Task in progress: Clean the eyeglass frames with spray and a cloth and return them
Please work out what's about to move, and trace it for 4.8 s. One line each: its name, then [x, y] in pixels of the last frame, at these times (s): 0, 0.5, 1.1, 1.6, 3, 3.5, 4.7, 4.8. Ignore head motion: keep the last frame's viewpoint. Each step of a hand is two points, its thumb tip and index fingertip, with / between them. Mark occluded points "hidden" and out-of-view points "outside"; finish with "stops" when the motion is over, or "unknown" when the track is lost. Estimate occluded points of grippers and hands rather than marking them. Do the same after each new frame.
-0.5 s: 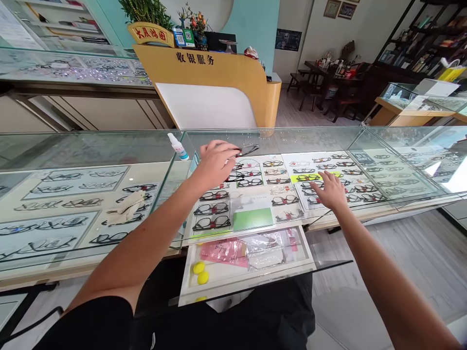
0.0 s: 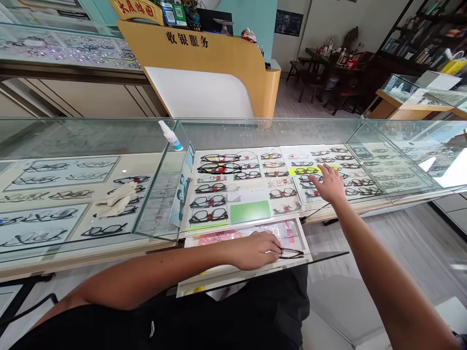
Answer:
thin dark eyeglass frames: [287, 253] [257, 188] [250, 183] stops
black eyeglass frames with red accents: [220, 158] [220, 158] [220, 158] [220, 158] [236, 144] [284, 250] [254, 196] [251, 197]
left hand: [281, 258]/[284, 264] [260, 199]/[259, 190] [257, 193]/[253, 189] [267, 220]/[265, 211] [238, 165]/[236, 148] [283, 275]/[285, 259] [259, 212]/[256, 202] [259, 225]/[255, 216]

